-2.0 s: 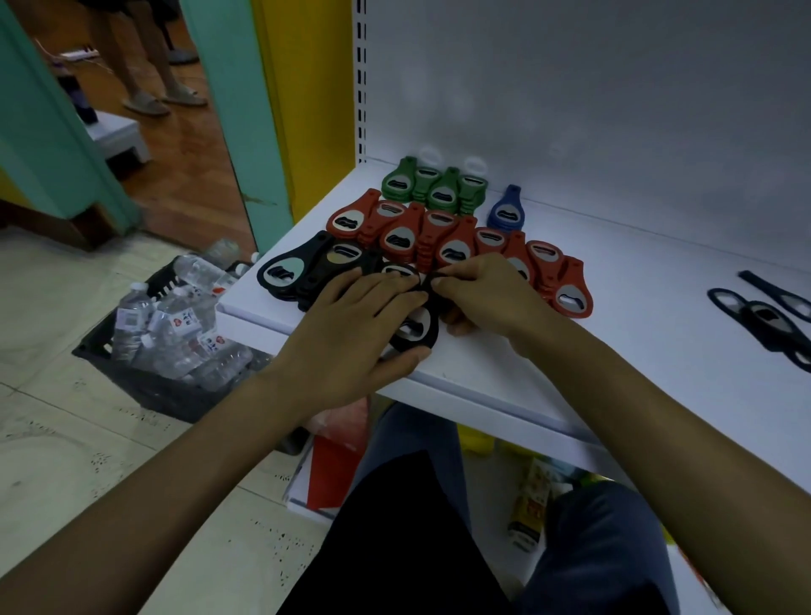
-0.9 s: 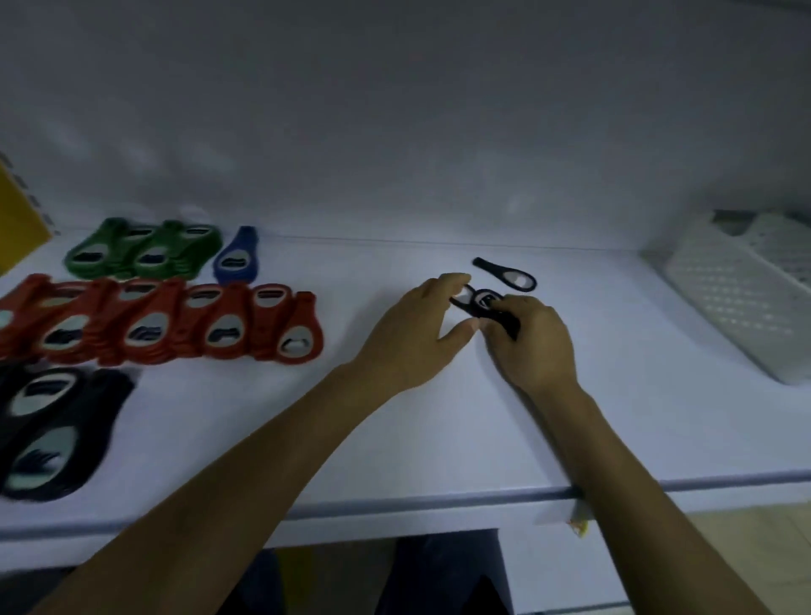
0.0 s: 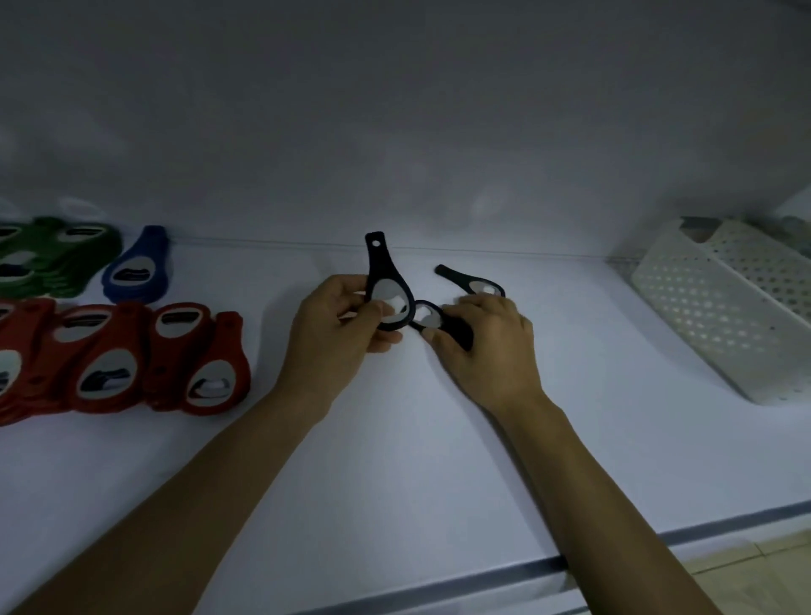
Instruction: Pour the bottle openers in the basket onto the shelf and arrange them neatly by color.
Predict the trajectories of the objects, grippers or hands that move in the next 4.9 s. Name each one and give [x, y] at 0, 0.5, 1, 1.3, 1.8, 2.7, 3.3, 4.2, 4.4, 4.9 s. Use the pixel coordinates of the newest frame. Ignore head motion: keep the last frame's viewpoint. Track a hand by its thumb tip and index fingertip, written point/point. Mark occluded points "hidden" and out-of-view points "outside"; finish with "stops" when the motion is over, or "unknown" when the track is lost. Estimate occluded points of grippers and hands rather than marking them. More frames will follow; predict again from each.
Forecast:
black bottle opener: [387, 289] [388, 300] [376, 292] [376, 294] [389, 293] [353, 290] [364, 296] [420, 319] [421, 328] [340, 359]
black bottle opener: [441, 321] [429, 296] [392, 303] [397, 310] [410, 306] [389, 289] [398, 294] [424, 317] [422, 325] [348, 345]
black bottle opener: hidden hidden [472, 330] [470, 320] [425, 310] [382, 286] [396, 297] [423, 318] [421, 326] [345, 348]
black bottle opener: [473, 283] [473, 283] [473, 283] [473, 283] [473, 283] [439, 288] [415, 316] [429, 315] [425, 323] [354, 336]
left hand: [381, 302]/[386, 285] [374, 281]/[388, 282] [389, 300]/[378, 289] [393, 306]/[384, 271] [415, 316]/[406, 283] [394, 302]/[388, 273] [411, 311]/[416, 297] [435, 349]/[445, 330] [431, 357]/[436, 353] [311, 308]/[351, 318]
right hand: [427, 327]/[440, 312] [449, 293]/[447, 286] [457, 320]/[480, 316] [460, 322]/[460, 317] [461, 292]/[455, 293] [470, 290]/[453, 310] [432, 306]/[430, 316] [385, 310]/[398, 284] [402, 307]/[394, 295] [319, 281]/[298, 280]

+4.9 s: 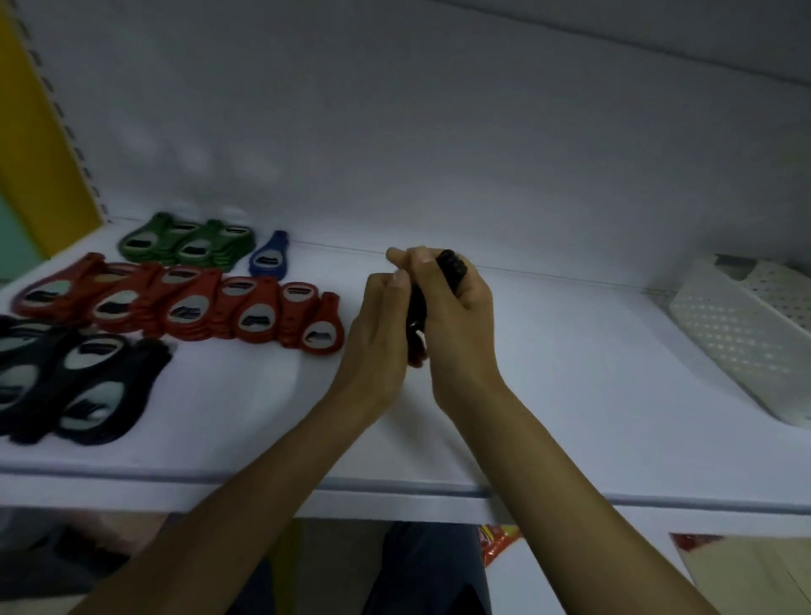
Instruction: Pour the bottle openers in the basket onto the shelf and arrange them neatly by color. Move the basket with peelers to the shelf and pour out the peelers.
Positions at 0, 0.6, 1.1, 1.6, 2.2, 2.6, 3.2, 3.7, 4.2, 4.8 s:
black bottle opener: [428, 294] [218, 356] [201, 355] [190, 392] [150, 398] [140, 401] [122, 405] hidden hidden hidden
black bottle opener: [430, 294] [218, 356] [201, 355] [190, 392] [150, 396] [140, 399] [122, 403] hidden hidden hidden
black bottle opener: [428, 295] [219, 359] [202, 358] [191, 395] [150, 401] [140, 404] [122, 408] hidden hidden hidden
black bottle opener: [432, 293] [214, 356] [197, 354] [188, 389] [152, 393] [141, 396] [124, 400] hidden hidden hidden
empty white perforated basket: [748, 335] [748, 335] [748, 335] [748, 335] [748, 335] [748, 335] [748, 335] [748, 335] [748, 335] [774, 330]
left hand: [407, 272]/[427, 289] [211, 362]/[210, 360] [183, 301]/[183, 288] [109, 440]/[114, 407] [114, 427]/[147, 371] [79, 443]/[148, 374] [102, 452]/[145, 384] [402, 377]/[440, 287] [668, 448]/[695, 369] [711, 402]/[695, 358]
right hand: [415, 253]/[401, 253] [244, 316]/[233, 313] [201, 347]/[212, 349] [178, 367]/[238, 379] [215, 382]/[235, 385] unknown

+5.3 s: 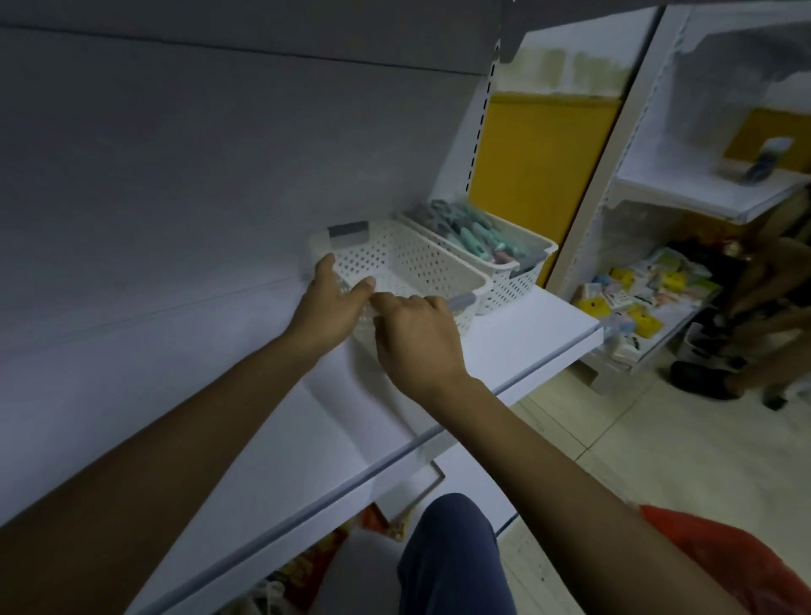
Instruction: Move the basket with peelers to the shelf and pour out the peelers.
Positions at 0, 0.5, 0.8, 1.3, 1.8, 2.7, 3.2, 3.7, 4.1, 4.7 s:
empty white perforated basket: [399, 279] [401, 295] [397, 301] [405, 289] [408, 309] [404, 301] [348, 270] [261, 305] [272, 232] [432, 251]
white perforated peeler basket: [488, 251] [488, 246] [487, 247] [503, 186] [428, 218] [392, 261] [319, 276] [237, 315] [243, 243] [423, 245]
bunch of wrapped mint green peelers: [469, 231] [467, 229] [465, 227] [477, 141] [405, 181] [381, 243] [264, 262] [284, 290] [300, 311] [300, 311]
left hand: [369, 272]/[331, 247] [359, 287]/[346, 271] [353, 292]/[344, 274] [372, 260]/[356, 264] [357, 234]/[369, 262] [359, 281]/[375, 283] [296, 254]/[325, 288] [208, 325]/[201, 323] [156, 316]/[175, 286] [373, 297]/[364, 290]
right hand: [383, 317]/[372, 300] [477, 281]/[488, 261] [461, 258]/[475, 262] [490, 147]/[504, 170] [391, 212]/[415, 228] [440, 252]/[469, 273] [296, 330]/[381, 237] [234, 413]/[193, 306] [247, 339]/[218, 199] [455, 234]/[516, 217]

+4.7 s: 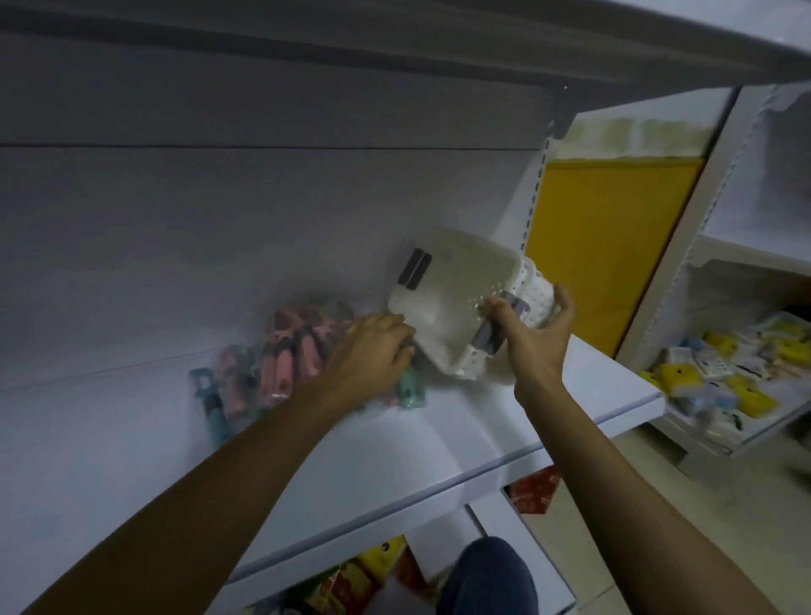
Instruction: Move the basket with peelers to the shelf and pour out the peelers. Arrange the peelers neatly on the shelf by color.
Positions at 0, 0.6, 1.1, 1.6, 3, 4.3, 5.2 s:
empty white perforated basket: [471, 308] [532, 317] stops
white perforated peeler basket: [464, 302] [535, 296] stops
bunch of wrapped pink peelers: [289, 358] [289, 358] [289, 358] [289, 358] [286, 363] [283, 353] [265, 355]
left hand: [410, 346]/[407, 339] [535, 324]/[499, 280] [501, 340]/[478, 295] [334, 352]/[313, 336] [270, 367]/[265, 340] [269, 386]/[243, 349] [267, 379]/[246, 345]
right hand: [488, 295]/[553, 281] [594, 301]/[582, 323] [534, 357]/[535, 350] [356, 362]/[371, 348] [381, 361]/[385, 359] [322, 315]/[330, 319] [285, 360]/[312, 353]

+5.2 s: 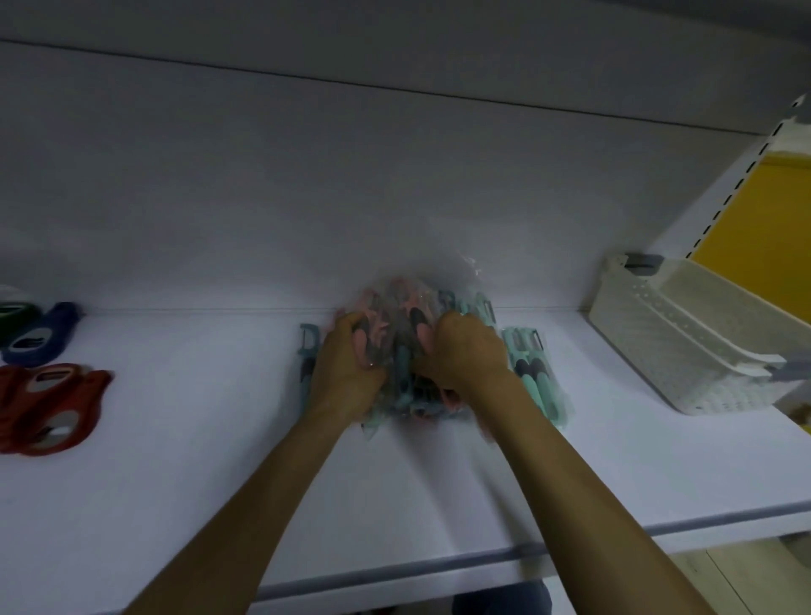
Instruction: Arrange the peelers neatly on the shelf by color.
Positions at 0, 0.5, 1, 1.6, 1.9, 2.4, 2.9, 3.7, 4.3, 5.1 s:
bunch of wrapped pink peelers: [399, 336] [416, 325] [418, 352] [436, 353] [330, 318] [241, 344] [228, 365] [210, 351] [214, 362] [218, 349]
wrapped pink peeler: [337, 342] [337, 342] [337, 342] [337, 342] [337, 342] [337, 342] [337, 342] [334, 340] [344, 327] [263, 347]
wrapped blue peeler: [308, 365] [308, 365] [308, 365] [308, 365] [308, 365] [308, 365] [308, 365] [308, 365] [328, 383] [320, 382]
left hand: [391, 360]/[375, 318] [393, 341]/[361, 289] [418, 399]/[408, 352] [444, 415]/[416, 350] [338, 385]/[308, 352] [257, 382]/[238, 353] [229, 379]/[228, 336] [261, 359]/[263, 339] [333, 396]/[321, 333] [236, 375]/[246, 360]
right hand: [413, 343]/[440, 341] [452, 324]/[452, 316] [400, 375]/[421, 332] [397, 368]/[412, 339] [290, 336]/[296, 304] [233, 342]/[232, 339] [273, 370]/[261, 384] [326, 355]/[332, 350] [336, 329]/[353, 323] [260, 357]/[251, 358]

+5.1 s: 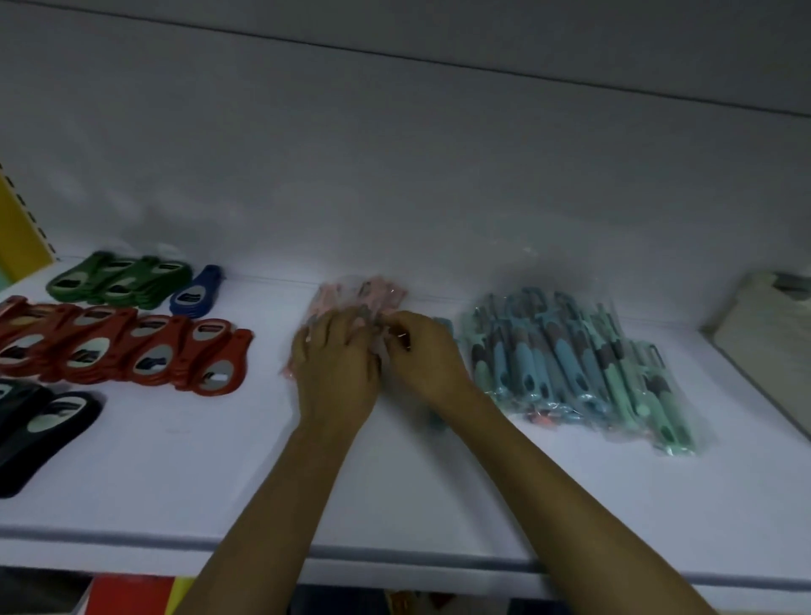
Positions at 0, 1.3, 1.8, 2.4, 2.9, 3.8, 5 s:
wrapped pink peeler: [384, 327] [366, 330] stops
bunch of wrapped mint green peelers: [640, 383] [640, 383] [658, 390] [680, 371] [671, 384] [726, 348] [740, 375]
bunch of wrapped blue peelers: [539, 359] [527, 347] [518, 351] [514, 348] [535, 351] [543, 361] [580, 350]
left hand: [367, 350]/[371, 337] [575, 352]/[572, 333] [542, 335]/[513, 316] [558, 321]/[513, 305] [592, 344]/[544, 307] [598, 361]/[583, 324] [513, 346]/[489, 330]
right hand: [390, 336]/[377, 336] [682, 373]/[660, 355] [631, 360]/[641, 377] [661, 349]/[645, 339] [632, 350]/[633, 369] [718, 369]/[715, 357] [600, 340]/[615, 342]

